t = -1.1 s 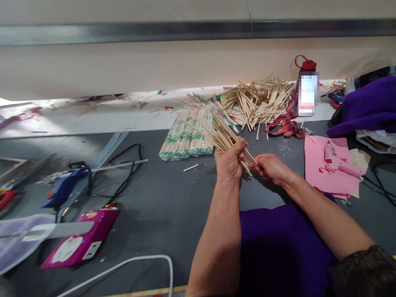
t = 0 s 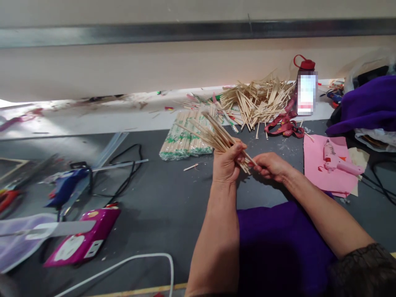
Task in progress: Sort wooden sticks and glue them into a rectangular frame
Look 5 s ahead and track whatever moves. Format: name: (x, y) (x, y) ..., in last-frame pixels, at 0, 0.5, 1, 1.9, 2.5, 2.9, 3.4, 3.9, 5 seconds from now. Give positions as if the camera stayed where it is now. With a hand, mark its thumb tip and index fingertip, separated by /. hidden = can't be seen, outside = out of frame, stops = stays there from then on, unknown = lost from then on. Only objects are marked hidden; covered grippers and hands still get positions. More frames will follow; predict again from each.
bundle of wooden sticks: (224, 143) (223, 149) (223, 151) (228, 150) (227, 148) (224, 145) (224, 147) (229, 150) (263, 158)
joined pair of wooden sticks: (231, 140) (233, 143) (231, 143) (237, 143) (239, 144) (237, 143) (233, 143) (242, 146) (270, 172)
left hand: (243, 143)/(239, 145) (238, 136)/(233, 141) (235, 138)/(230, 143) (243, 139)/(234, 142) (244, 138)/(236, 142) (242, 139)/(235, 141) (237, 136)/(231, 142) (246, 139)/(238, 144) (281, 158)/(275, 158)
right hand: (255, 164)/(250, 167) (261, 162)/(251, 162) (265, 156)/(256, 159) (262, 161)/(258, 164) (261, 162)/(257, 167) (258, 166)/(255, 167) (255, 160)/(254, 163) (257, 158)/(259, 165) (284, 133)/(282, 139)

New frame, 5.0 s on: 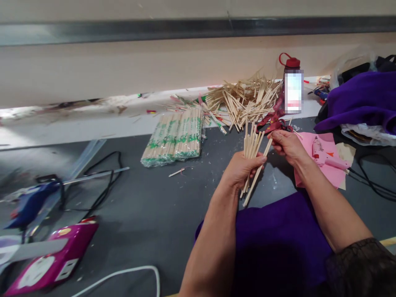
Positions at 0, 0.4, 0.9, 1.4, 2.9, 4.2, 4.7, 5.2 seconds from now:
bundle of wooden sticks: (251, 159) (254, 157) (252, 161) (257, 161) (201, 157) (252, 162) (249, 162) (212, 152)
joined pair of wooden sticks: (258, 172) (260, 174) (257, 174) (266, 183) (256, 142) (258, 182) (255, 177) (232, 153)
left hand: (268, 158)/(263, 159) (269, 162)/(264, 163) (269, 161)/(261, 163) (272, 158)/(269, 161) (198, 142)/(203, 148) (270, 157)/(264, 159) (264, 153)/(261, 155) (220, 136)/(221, 141)
right hand: (270, 132)/(270, 138) (269, 137)/(273, 145) (271, 138)/(276, 145) (268, 142)/(271, 148) (322, 114)/(322, 120) (263, 139)/(270, 150) (278, 140)/(274, 139) (257, 161)/(261, 169)

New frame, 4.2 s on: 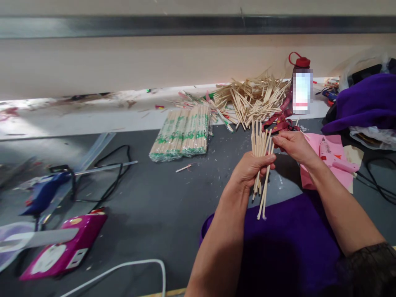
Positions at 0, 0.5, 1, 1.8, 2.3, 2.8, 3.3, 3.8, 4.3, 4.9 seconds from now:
bundle of wooden sticks: (260, 161) (256, 161) (220, 150) (214, 146) (206, 152) (204, 149) (207, 145) (210, 146) (205, 145) (207, 153)
joined pair of wooden sticks: (265, 181) (263, 176) (240, 151) (236, 150) (231, 145) (237, 142) (237, 145) (236, 146) (240, 149) (233, 148)
left hand: (278, 157)/(272, 158) (272, 152)/(269, 154) (229, 133)/(230, 139) (224, 131)/(225, 137) (204, 133)/(208, 138) (216, 132)/(216, 139) (227, 131)/(224, 139) (230, 131)/(227, 139) (217, 129)/(219, 138) (207, 137)/(210, 142)
right hand: (272, 139)/(278, 149) (286, 140)/(282, 138) (265, 160)/(268, 168) (268, 165)/(262, 169) (266, 158)/(265, 160) (264, 148)/(262, 149) (268, 153)/(264, 155) (268, 162)/(265, 163) (269, 159)/(265, 161) (258, 171)/(255, 173)

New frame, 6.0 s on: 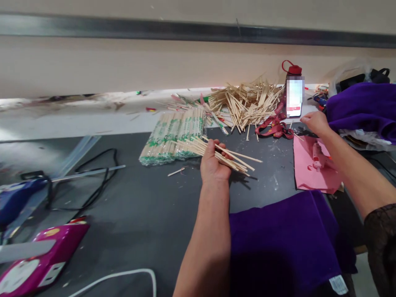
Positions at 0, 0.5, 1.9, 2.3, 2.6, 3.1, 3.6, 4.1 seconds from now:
bundle of wooden sticks: (217, 154) (216, 153) (219, 151) (223, 154) (226, 155) (228, 157) (226, 155) (226, 153)
left hand: (212, 140)/(217, 144) (218, 138)/(221, 143) (219, 137)/(223, 142) (221, 138)/(223, 142) (224, 139)/(226, 143) (228, 143)/(231, 146) (226, 143)/(230, 144) (225, 141)/(228, 143)
right hand: (301, 120)/(300, 121) (300, 127)/(298, 126) (304, 127)/(299, 124) (304, 131)/(300, 130) (326, 187)/(322, 188) (335, 171)/(335, 176) (317, 98)/(320, 99) (309, 121)/(308, 120)

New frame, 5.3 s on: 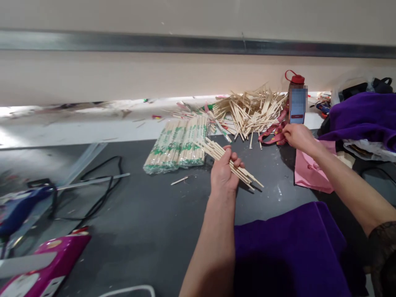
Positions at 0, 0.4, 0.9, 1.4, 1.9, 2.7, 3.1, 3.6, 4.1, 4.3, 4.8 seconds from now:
bundle of wooden sticks: (229, 161) (233, 165) (235, 167) (235, 166) (233, 164) (249, 168) (250, 165) (250, 167) (243, 164) (236, 166) (225, 162)
thin wooden stick: hidden (260, 142) (258, 156) (248, 162) (246, 162) (259, 161) (261, 160) (261, 159) (272, 139) (248, 145) (237, 153)
left hand: (232, 148)/(228, 149) (242, 148)/(237, 154) (244, 152)/(244, 153) (249, 153)/(245, 154) (244, 152)/(243, 151) (266, 159)/(262, 161) (267, 159)/(263, 161) (267, 161)/(263, 163) (252, 153)/(251, 157) (246, 150)/(246, 153) (240, 148)/(232, 154)
right hand: (284, 135)/(282, 136) (262, 149)/(263, 147) (266, 175)/(268, 178) (258, 185)/(256, 187) (255, 185)/(266, 196) (259, 149)/(261, 150) (262, 152)/(260, 149) (264, 154)/(260, 151) (269, 151)/(268, 154) (264, 161)/(269, 166) (254, 168)/(253, 172)

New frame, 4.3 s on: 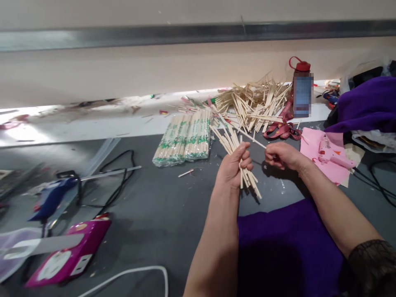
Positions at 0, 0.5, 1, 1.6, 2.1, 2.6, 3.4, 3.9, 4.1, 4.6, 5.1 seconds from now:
bundle of wooden sticks: (238, 158) (227, 155) (226, 154) (228, 156) (252, 162) (243, 159) (243, 158) (242, 158) (240, 156) (243, 158) (245, 159)
thin wooden stick: (250, 137) (240, 146) (240, 149) (240, 155) (262, 168) (250, 160) hidden hidden hidden hidden hidden
small bunch of wooden sticks: hidden hidden hidden hidden hidden hidden (265, 118) (257, 118) (250, 120) (253, 156) (256, 158)
left hand: (249, 143)/(248, 146) (242, 141)/(235, 146) (240, 142)/(235, 146) (240, 144)/(239, 146) (268, 158)/(268, 157) (251, 147)/(249, 150) (254, 145)/(250, 147) (252, 146)/(249, 148) (249, 145)/(247, 146) (257, 147)/(254, 151) (260, 151)/(256, 154)
right hand: (266, 154)/(271, 159) (257, 161)/(256, 165) (258, 167)/(253, 173) (268, 151)/(262, 154) (265, 142)/(265, 144) (264, 168)/(263, 166) (304, 119)/(304, 125) (271, 120)/(271, 119) (265, 127)/(266, 133) (255, 169)/(257, 173) (257, 158)/(261, 165)

